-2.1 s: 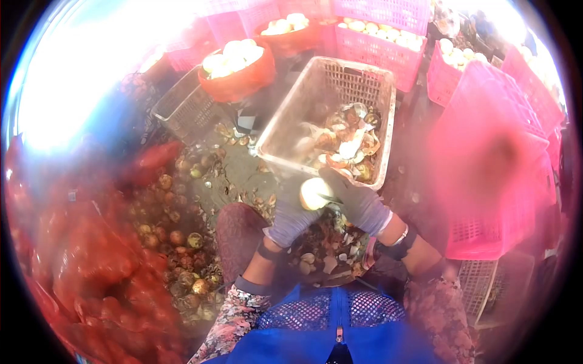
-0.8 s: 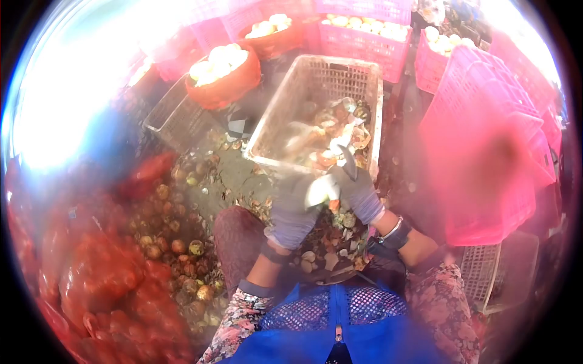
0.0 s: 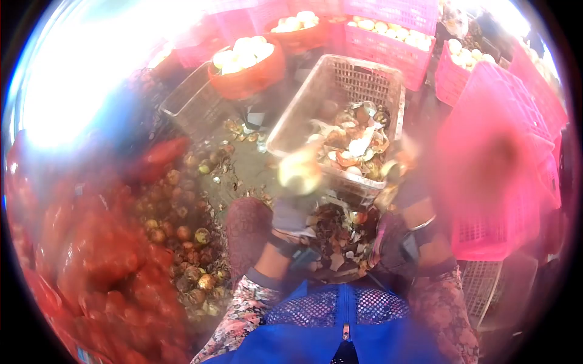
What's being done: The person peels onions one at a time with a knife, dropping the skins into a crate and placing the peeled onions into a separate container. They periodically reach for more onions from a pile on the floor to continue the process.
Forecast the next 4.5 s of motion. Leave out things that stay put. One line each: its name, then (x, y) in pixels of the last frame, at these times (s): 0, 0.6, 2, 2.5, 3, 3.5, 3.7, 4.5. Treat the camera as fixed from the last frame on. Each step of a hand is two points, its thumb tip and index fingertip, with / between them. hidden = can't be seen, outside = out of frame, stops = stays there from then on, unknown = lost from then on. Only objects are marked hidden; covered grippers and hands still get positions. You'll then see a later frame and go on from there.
small pale onion: (300, 173) (353, 186) (277, 167) (277, 108) (294, 16) (289, 16) hidden hidden
curved peeling knife: (401, 159) hidden (359, 162) (407, 142) (418, 116) (401, 131) (373, 150) hidden
left hand: (298, 181)/(310, 162) (369, 197)/(355, 170) (268, 166)/(282, 156) (269, 106)/(277, 109) (293, 30)/(299, 31) (267, 97)/(269, 100) (226, 168)/(225, 165) (228, 262)/(225, 261)
right hand: (401, 154)/(392, 148) (337, 195)/(335, 177) (354, 171)/(349, 163) (389, 155)/(383, 140) (407, 123)/(404, 119) (393, 154)/(382, 136) (371, 166)/(358, 150) (312, 184)/(306, 177)

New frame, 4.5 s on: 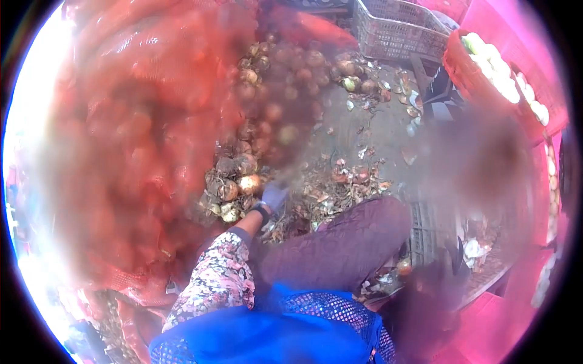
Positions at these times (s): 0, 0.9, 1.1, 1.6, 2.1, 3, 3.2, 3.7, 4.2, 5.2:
yellowish blotchy onion: hidden (304, 144) (348, 164) (486, 216) (499, 269) (469, 273) (464, 278) (464, 285) (463, 286) (476, 275)
curved peeling knife: hidden hidden hidden (479, 264) (484, 297) (466, 274) (461, 282) (473, 281) (490, 304) (488, 296)
left hand: (290, 188)/(287, 184) (311, 150)/(303, 137) (342, 152)/(350, 155) (491, 238)/(492, 183) (484, 288)/(521, 243) (474, 273)/(475, 265) (480, 258)/(478, 259) (477, 270)/(478, 269) (477, 268)/(474, 277) (487, 268)/(486, 254)
right hand: (448, 258)/(450, 244) (447, 245)/(451, 228) (445, 250)/(451, 225) (471, 280)/(477, 257) (473, 305)/(497, 280) (460, 286)/(484, 263) (465, 282)/(485, 262) (459, 300)/(476, 272) (482, 302)/(487, 286) (483, 300)/(472, 287)

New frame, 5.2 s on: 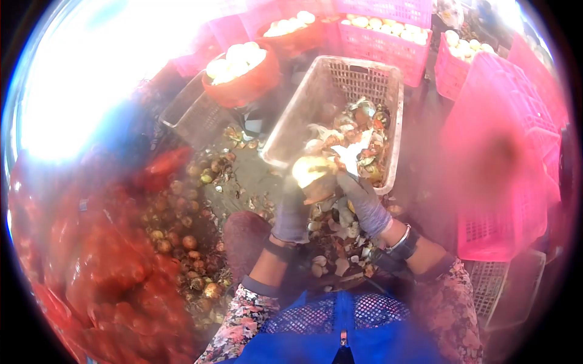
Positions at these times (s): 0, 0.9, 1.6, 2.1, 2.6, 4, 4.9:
yellowish blotchy onion: (314, 177) (308, 190) (298, 183) (302, 186) (306, 188) (328, 204) (325, 190)
curved peeling knife: (350, 166) (329, 188) (357, 167) (336, 187) (336, 190) (371, 156) (341, 195)
left hand: (290, 172)/(311, 157) (335, 200)/(300, 173) (321, 189)/(289, 167) (326, 192)/(285, 166) (328, 194)/(289, 169) (314, 211)/(332, 181) (336, 200)/(328, 176)
right hand: (339, 177)/(328, 183) (320, 196)/(318, 166) (353, 177)/(348, 150) (347, 199)/(328, 173) (338, 204)/(324, 175) (350, 175)/(348, 181) (350, 198)/(338, 169)

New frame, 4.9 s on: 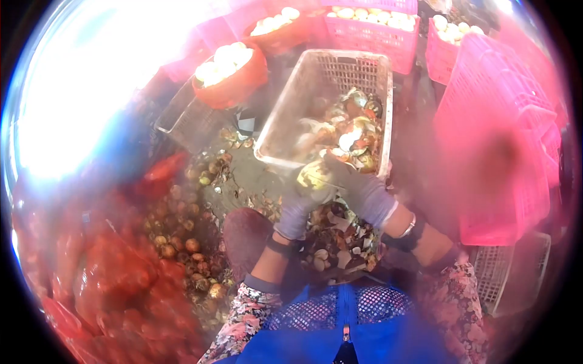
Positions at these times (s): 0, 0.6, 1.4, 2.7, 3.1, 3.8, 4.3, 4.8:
yellowish blotchy onion: (316, 180) (318, 178) (323, 177) (317, 175) (276, 165) (280, 163) (285, 165) (306, 174)
curved peeling knife: (333, 185) (342, 158) (345, 161) hidden (361, 160) (321, 174) (322, 177) (335, 186)
left hand: (326, 190)/(319, 167) (336, 193)/(313, 161) (330, 196)/(314, 161) (326, 183)/(307, 160) (283, 172)/(280, 156) (283, 175)/(287, 159) (285, 177)/(290, 159) (293, 182)/(310, 165)
right hand: (343, 187)/(329, 159) (337, 173)/(330, 147) (337, 171)/(320, 154) (334, 176)/(330, 146) (344, 160)/(343, 160) (318, 181)/(310, 160) (326, 181)/(314, 157) (329, 184)/(314, 167)

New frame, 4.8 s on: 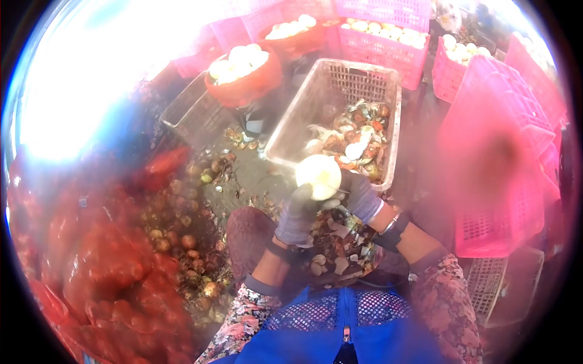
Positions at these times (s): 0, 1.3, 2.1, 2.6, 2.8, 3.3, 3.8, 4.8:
yellowish blotchy onion: (318, 177) (328, 188) (326, 195) (320, 193) (309, 177) (311, 168) (276, 106) (236, 62)
curved peeling knife: (343, 191) (362, 161) (342, 171) (359, 150) (380, 126) (332, 149) (293, 95) (237, 56)
left hand: (306, 184)/(321, 169) (317, 183)/(335, 173) (328, 189)/(326, 173) (289, 165)/(323, 164) (283, 164)/(309, 157) (309, 187)/(292, 152) (220, 194)/(215, 184) (243, 251)/(241, 251)
right hand: (337, 189)/(324, 172) (351, 179)/(344, 149) (325, 202)/(330, 152) (350, 171)/(339, 152) (360, 152)/(357, 133) (325, 155)/(313, 160) (284, 88)/(282, 100) (237, 64)/(235, 52)

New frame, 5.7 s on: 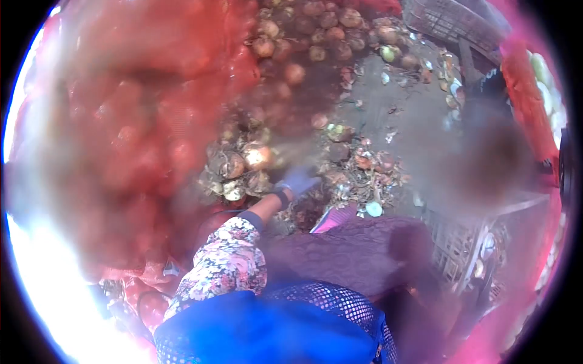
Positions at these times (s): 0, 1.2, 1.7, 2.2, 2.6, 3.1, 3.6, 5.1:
large orange-brown onion: (258, 157) (420, 222) (479, 360) (475, 352) (477, 339) (474, 343) (464, 357) (440, 332)
curved peeling knife: hidden hidden (486, 340) (470, 332) (461, 311) (459, 309) (457, 313) (476, 342)
left hand: (317, 181)/(313, 170) (405, 201)/(413, 160) (469, 356)/(502, 326) (463, 345)/(488, 307) (456, 326)/(498, 295) (453, 330)/(495, 301) (457, 347)/(479, 311) (467, 291)/(460, 299)
right hand: (477, 288)/(489, 269) (475, 320)/(477, 301) (480, 345)/(483, 321) (463, 336)/(478, 322) (448, 321)/(468, 301) (451, 312)/(477, 301) (449, 318)/(478, 305) (464, 348)/(452, 348)

